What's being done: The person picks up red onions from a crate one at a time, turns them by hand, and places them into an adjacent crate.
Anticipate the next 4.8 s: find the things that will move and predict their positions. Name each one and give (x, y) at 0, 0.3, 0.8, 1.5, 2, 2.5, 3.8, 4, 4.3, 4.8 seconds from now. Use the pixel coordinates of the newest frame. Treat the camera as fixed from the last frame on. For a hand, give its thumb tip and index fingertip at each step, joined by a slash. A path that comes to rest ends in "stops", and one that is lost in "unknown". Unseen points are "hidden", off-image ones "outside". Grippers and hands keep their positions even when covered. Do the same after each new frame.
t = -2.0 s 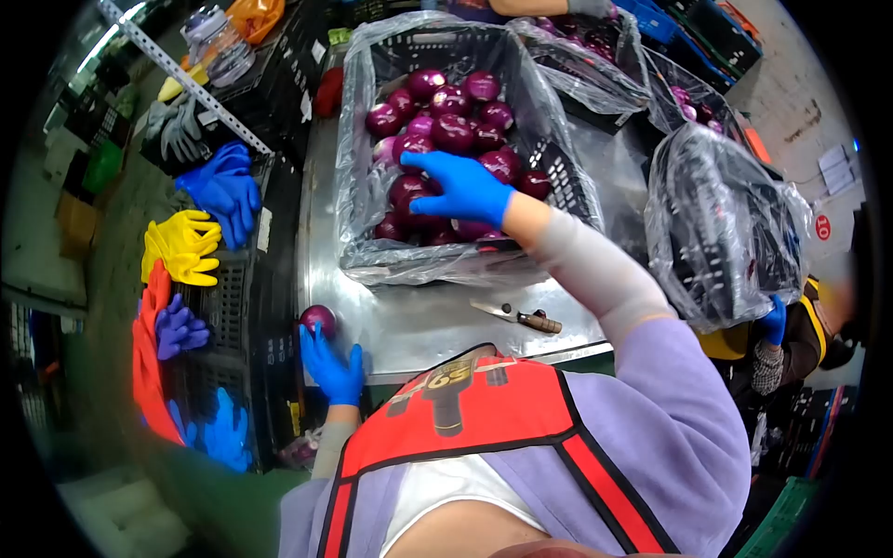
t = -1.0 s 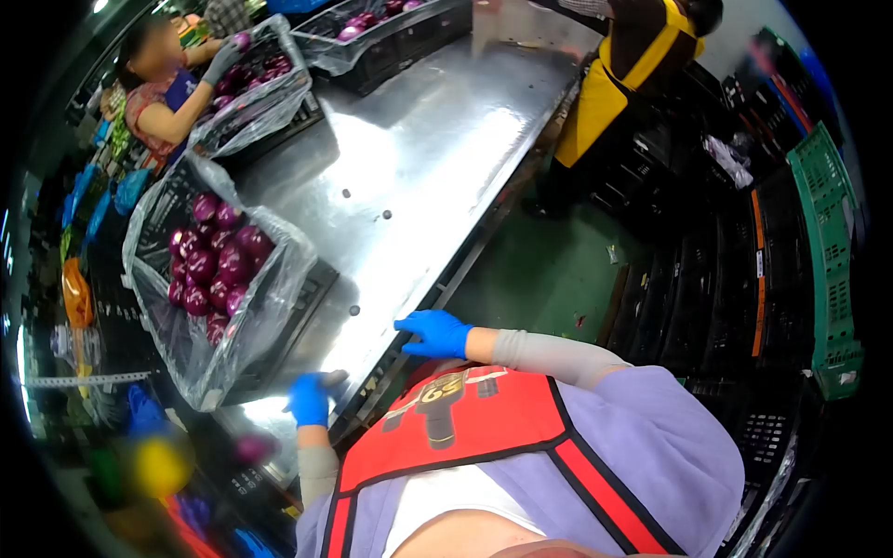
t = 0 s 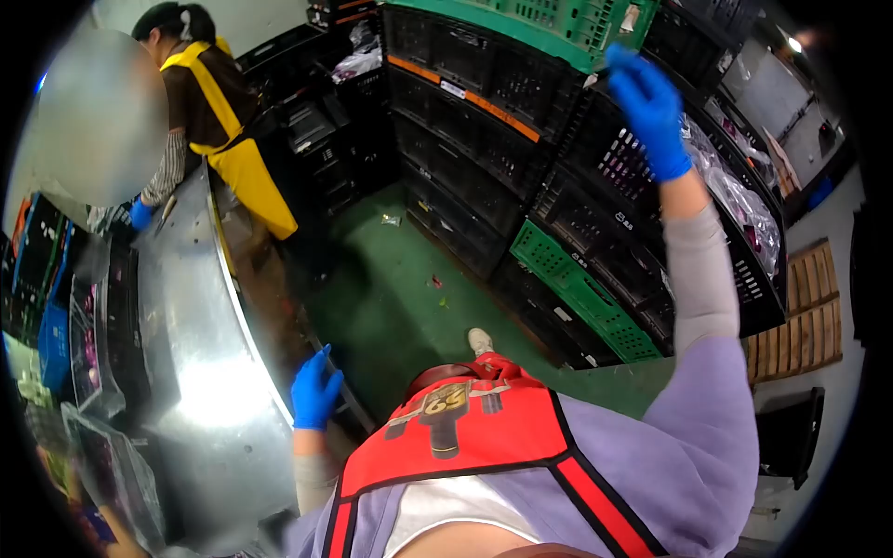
black crate with plastic liner: (100, 335) (100, 335) (100, 335) (100, 335) (100, 335) (100, 335) (168, 435) (173, 431) stops
left hand: (340, 375)/(326, 348) (376, 319)/(362, 294) (434, 272)/(420, 250) (402, 336)/(381, 322) (324, 434)/(293, 424) (333, 498)/(308, 513) (324, 506)/(309, 517) (270, 494)/(255, 493) (158, 515)/(140, 514) (166, 531)/(155, 538)
right hand: (613, 82)/(611, 54) (656, 3)/outside outside outside outside (212, 330)/(175, 317) (189, 450)/(173, 448) (187, 454)/(167, 455) (142, 474)/(133, 469) (183, 493)/(175, 493)

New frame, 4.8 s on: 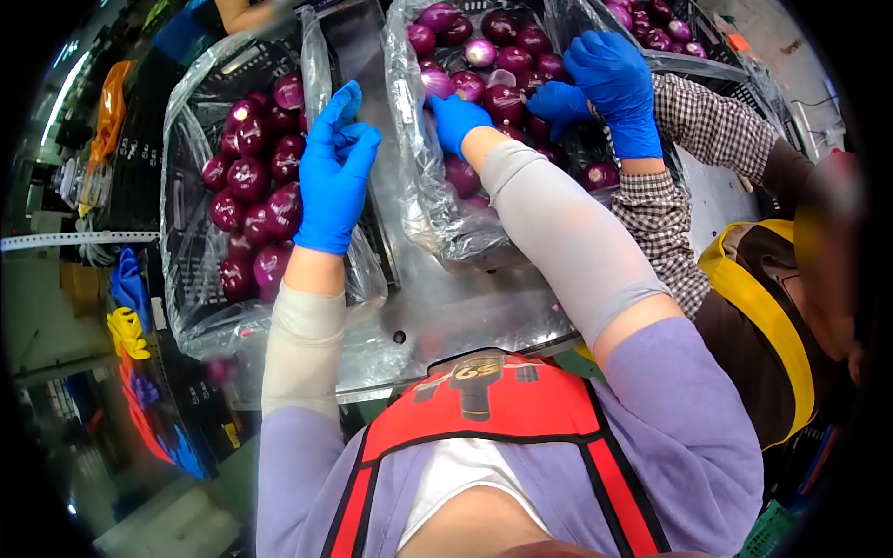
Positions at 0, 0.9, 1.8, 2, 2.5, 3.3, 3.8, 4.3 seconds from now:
round purple onion: (443, 127) (417, 107) (396, 101) (379, 120) (345, 124) (360, 120) (377, 118) (380, 113)
left hand: (372, 135)/(350, 91) (428, 183)/(355, 80) (381, 133)/(343, 87) (340, 116)/(376, 103) (290, 122)/(360, 101) (326, 118)/(354, 98) (408, 167)/(328, 84) (400, 132)/(337, 77)
right hand: (431, 124)/(430, 100) (473, 68)/(387, 89) (404, 115)/(408, 48) (375, 166)/(391, 53) (379, 144)/(394, 51) (394, 112)/(396, 92) (419, 73)/(371, 92) (387, 104)/(380, 102)

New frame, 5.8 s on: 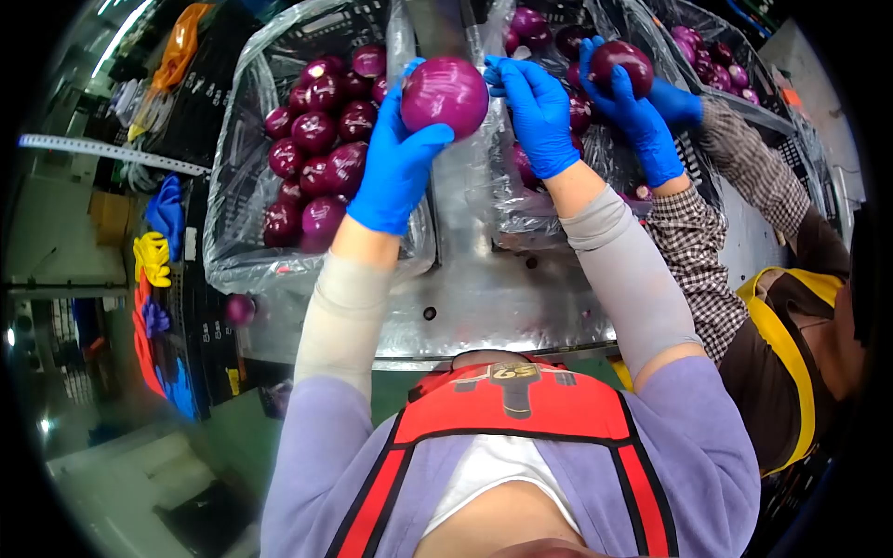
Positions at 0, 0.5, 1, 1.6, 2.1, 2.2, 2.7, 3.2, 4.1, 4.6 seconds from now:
round purple onion: (445, 99) (371, 217) (373, 254) (425, 160) (690, 54) (712, 50) (706, 61) hidden hidden hidden
light purple onion: hidden hidden hidden (510, 86) (510, 86) (510, 86) (510, 86) (510, 86) (513, 74) (500, 52)
left hand: (451, 132)/(421, 72) (345, 262)/(366, 181) (375, 302)/(357, 209) (459, 219)/(381, 118) (471, 122)/(457, 72) (474, 121)/(467, 76) (484, 121)/(476, 77) unknown
right hand: (508, 69)/(491, 62) (508, 71)/(495, 68) (506, 77)/(496, 77) (470, 122)/(409, 114) (722, 13)/(698, 1) (738, 44)/(717, 34) (716, 43)/(716, 50) unknown

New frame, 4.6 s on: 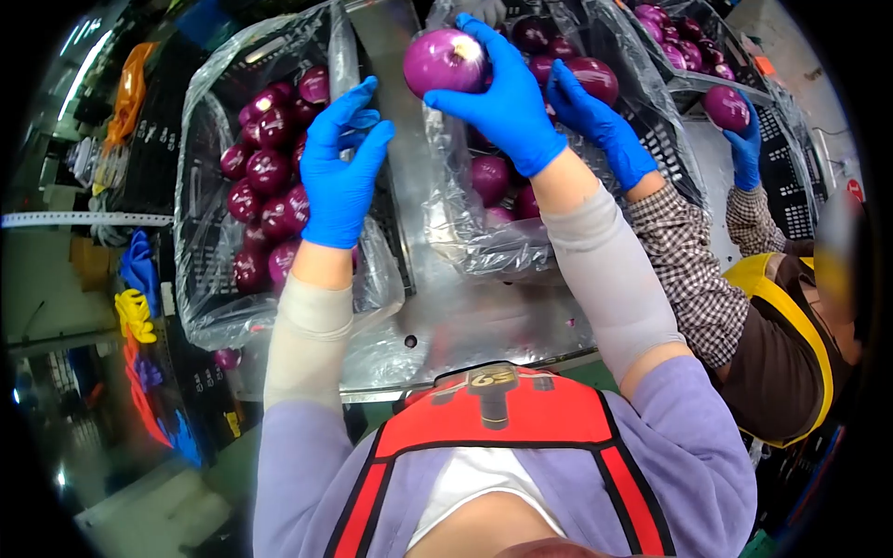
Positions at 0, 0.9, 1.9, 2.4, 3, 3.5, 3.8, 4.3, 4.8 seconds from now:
large oval red onion: (488, 177) (488, 177) (488, 177) (486, 186) (486, 103) (415, 91) (409, 97) (394, 115) (394, 130)
left hand: (388, 131)/(365, 92) (347, 122)/(331, 91) (367, 128)/(360, 98) (377, 128)/(374, 102) (376, 127)/(372, 101) (408, 139)/(365, 77) (408, 140)/(360, 74) (342, 113)/(386, 98) (338, 116)/(402, 101)
right hand: (431, 98)/(465, 25) outside outside (492, 201)/(472, 173) (487, 123)/(491, 71) (418, 133)/(434, 45) (415, 142)/(429, 48) (409, 129)/(417, 67) (441, 85)/(434, 75)

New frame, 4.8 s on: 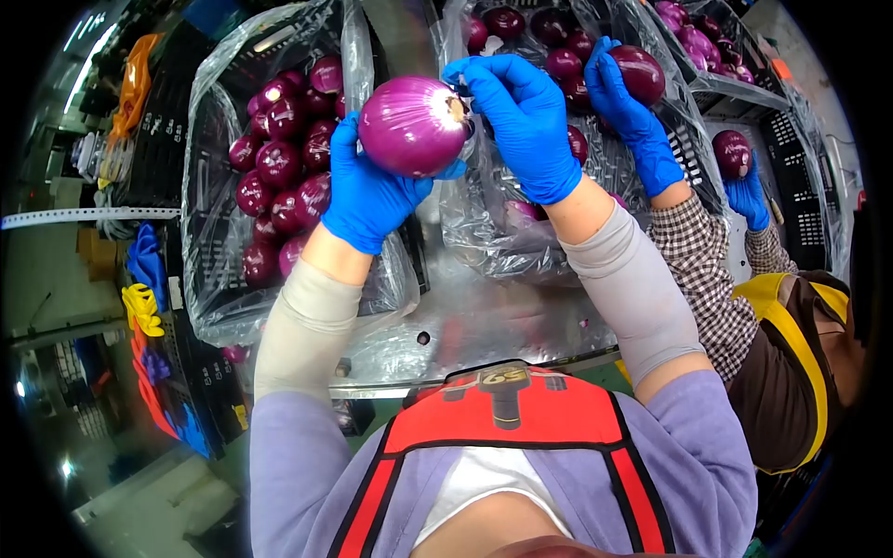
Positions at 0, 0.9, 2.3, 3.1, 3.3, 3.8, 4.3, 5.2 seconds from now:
large oval red onion: (413, 126) (396, 124) (388, 119) (396, 119) (397, 116) (416, 126) (431, 96) (388, 110)
left hand: (353, 111)/(421, 94) (334, 110)/(409, 90) (320, 110)/(360, 85) (346, 117)/(366, 80) (367, 117)/(368, 78) (442, 175)/(372, 73) (360, 113)/(416, 92) (389, 139)/(373, 72)
right hand: (465, 81)/(458, 69) (445, 120)/(442, 99) (446, 105)/(441, 94) (452, 93)/(441, 97) (450, 112)/(450, 93) (471, 63)/(431, 76) (442, 129)/(477, 27) (453, 103)/(454, 90)

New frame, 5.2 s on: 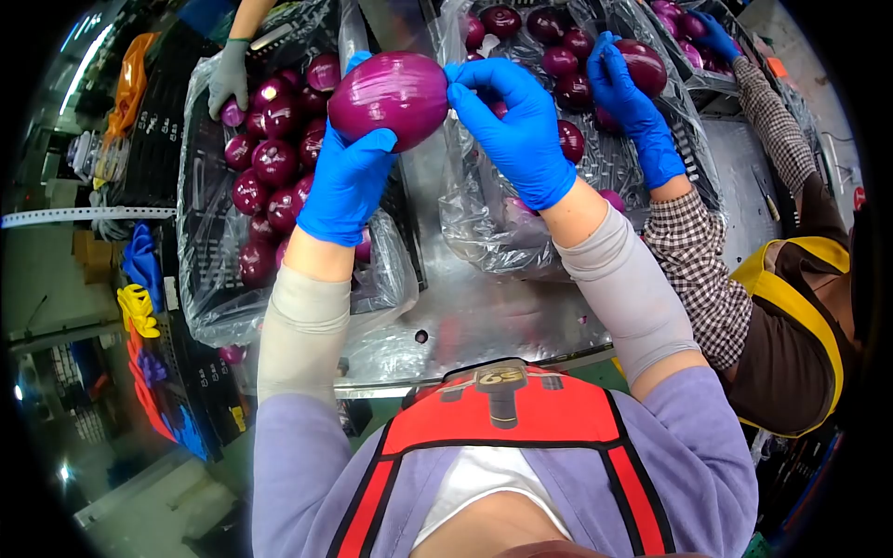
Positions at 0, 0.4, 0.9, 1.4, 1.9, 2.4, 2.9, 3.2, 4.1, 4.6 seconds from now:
large oval red onion: (391, 100) (393, 103) (276, 111) (238, 150) (222, 153) (236, 147) stops
dark red onion: (523, 89) (523, 89) (523, 89) (523, 89) (523, 89) (527, 95) (518, 82) (515, 47) (424, 47) (423, 54)
left hand: (390, 130)/(373, 66) (419, 145)/(357, 60) (293, 105)/(251, 110) (270, 140)/(202, 161) (248, 149)/(190, 150) (250, 153)/(205, 134) (247, 152)/(201, 142) (247, 142)/(193, 135) (380, 81)/(386, 53) (429, 108)/(356, 34)
right hand: (453, 96)/(454, 83) (448, 104)/(455, 104) (466, 95)/(461, 80) (463, 94)/(469, 73) (499, 86)/(503, 87) (501, 110)/(513, 86) (493, 117)/(515, 87) (482, 65)/(507, 52) (435, 49)/(427, 16) (443, 41)/(406, 56)

